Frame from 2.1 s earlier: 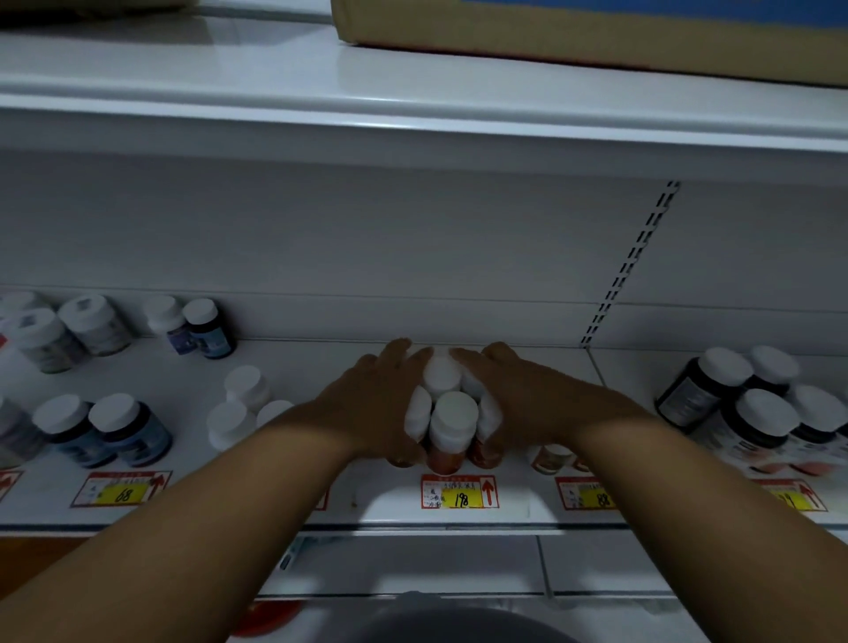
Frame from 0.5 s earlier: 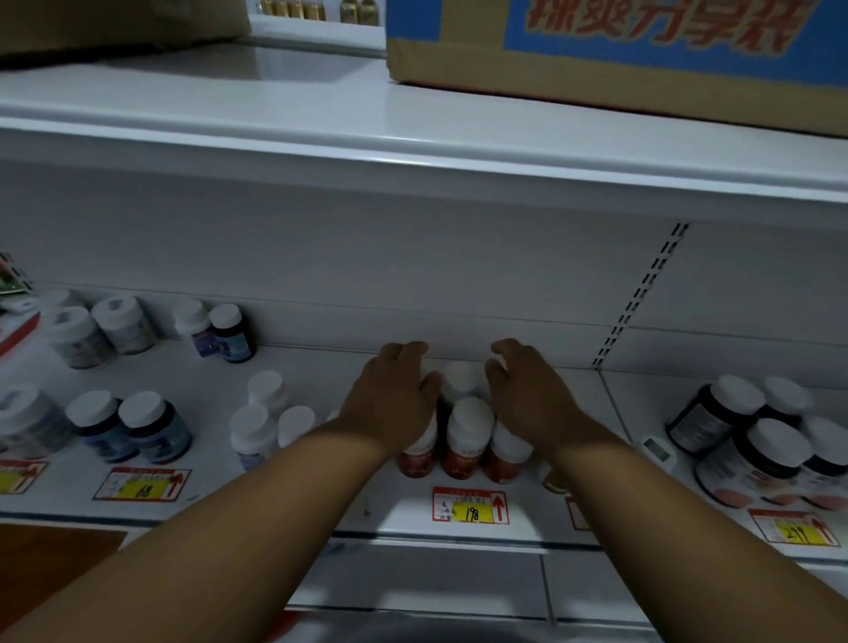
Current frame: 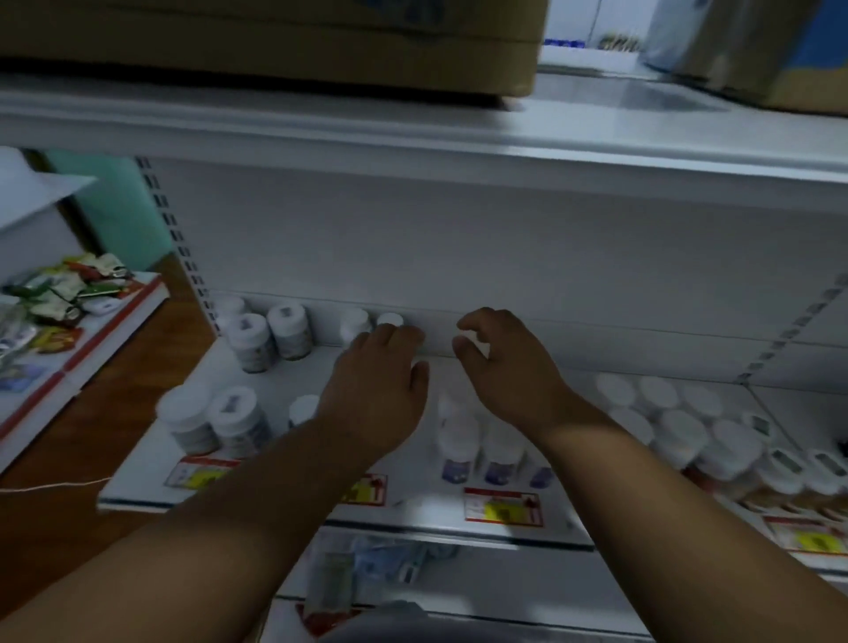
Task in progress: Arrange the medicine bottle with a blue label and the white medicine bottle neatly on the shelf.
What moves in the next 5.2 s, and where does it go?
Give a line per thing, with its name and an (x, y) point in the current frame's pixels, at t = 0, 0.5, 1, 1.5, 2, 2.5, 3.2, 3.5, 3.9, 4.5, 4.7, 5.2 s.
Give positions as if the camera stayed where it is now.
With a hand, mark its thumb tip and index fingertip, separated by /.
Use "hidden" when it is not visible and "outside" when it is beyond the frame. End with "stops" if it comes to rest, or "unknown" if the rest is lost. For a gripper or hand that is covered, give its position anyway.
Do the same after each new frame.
dark medicine bottle with blue label: (390, 322) (384, 345) (412, 383) (386, 443) stops
small white bottle with purple label: (354, 327) (354, 327) (354, 327) (354, 327) (354, 327) (361, 347) (511, 362) (501, 390) (499, 396) hidden hidden hidden
left hand: (422, 360)/(416, 345) (315, 373)/(316, 343) (364, 447)/(364, 390) (361, 442)/(355, 396) (358, 434)/(344, 383) (309, 373)/(303, 347) (495, 410)/(471, 347) (530, 456)/(480, 359) (534, 456)/(485, 364) (364, 382)/(320, 327) (254, 376)/(232, 340) (177, 379)/(179, 338)
right hand: (457, 336)/(459, 322) (373, 339)/(390, 320) (428, 333)/(416, 338) (377, 426)/(384, 394) (372, 357)/(369, 329) (356, 341)/(354, 325) (514, 336)/(517, 313) (497, 391)/(497, 370) (496, 392)/(494, 389) (370, 340)/(368, 332) (261, 327)/(266, 312) (236, 345)/(244, 312)

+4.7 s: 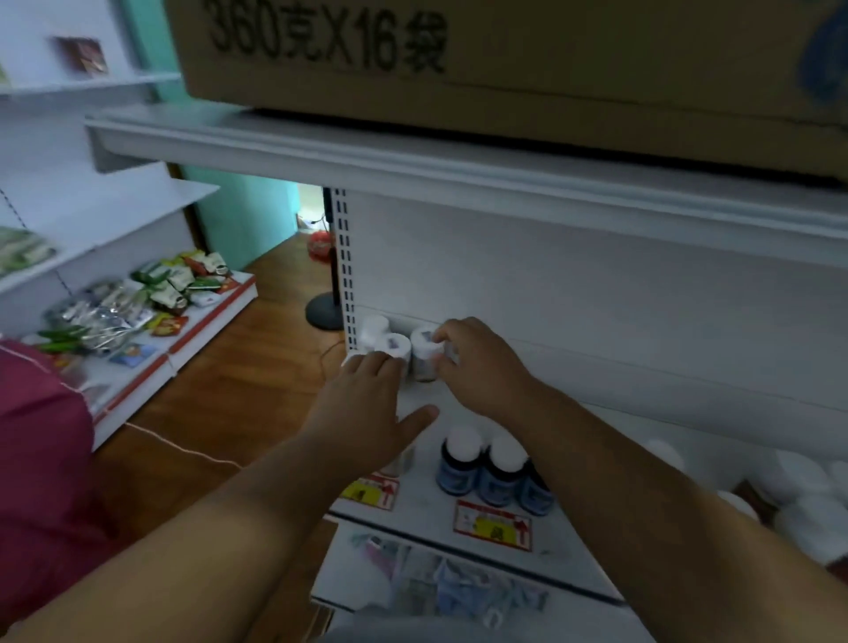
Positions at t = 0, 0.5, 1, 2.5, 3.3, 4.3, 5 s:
white jar with barcode lid: (394, 351) (387, 364) (384, 333) (365, 387) stops
white jar with barcode lid: (425, 351) hidden hidden (421, 358) (432, 353) (402, 399) (402, 399)
left hand: (440, 403)/(404, 363) (357, 393)/(352, 353) (379, 361)/(367, 336) (377, 421)/(360, 350) (422, 376)/(414, 334) (392, 429)/(370, 356) (343, 361)/(333, 323)
right hand: (434, 353)/(434, 339) (384, 363)/(391, 332) (391, 302)/(392, 316) (413, 355)/(429, 345) (439, 316)/(435, 322) (403, 341)/(403, 333) (368, 324)/(378, 313)

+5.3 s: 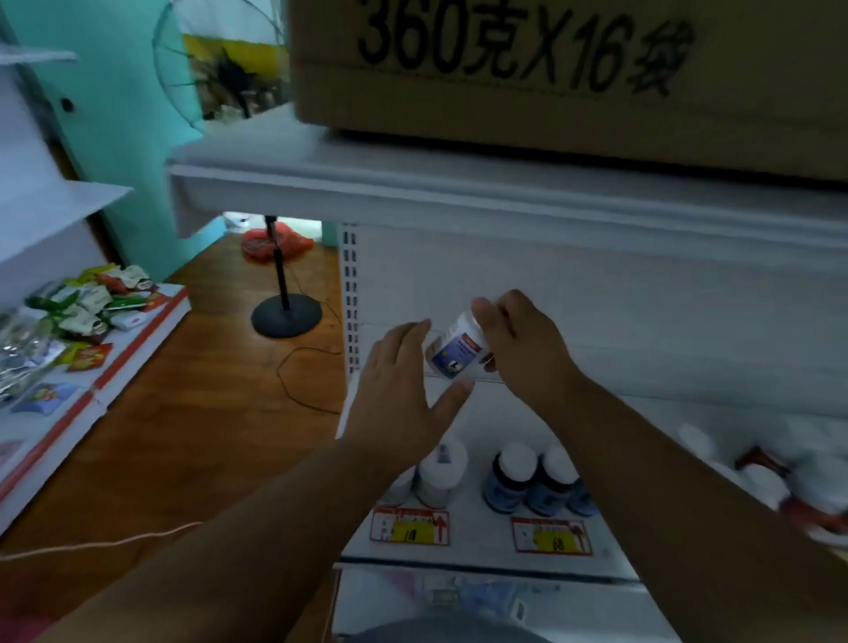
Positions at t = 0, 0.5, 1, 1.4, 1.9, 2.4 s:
small white bottle with purple label: (460, 346) (759, 384) (728, 441) (726, 453) (700, 446) (714, 441)
left hand: (469, 374)/(429, 317) (765, 439)/(707, 366) (756, 497)/(694, 409) (749, 494)/(691, 408) (748, 496)/(692, 411) (779, 508)/(697, 408)
right hand: (474, 298)/(492, 327) (768, 338)/(784, 364) (710, 432)/(720, 423) (715, 430)/(716, 442) (732, 428)/(718, 417) (736, 424)/(716, 424)

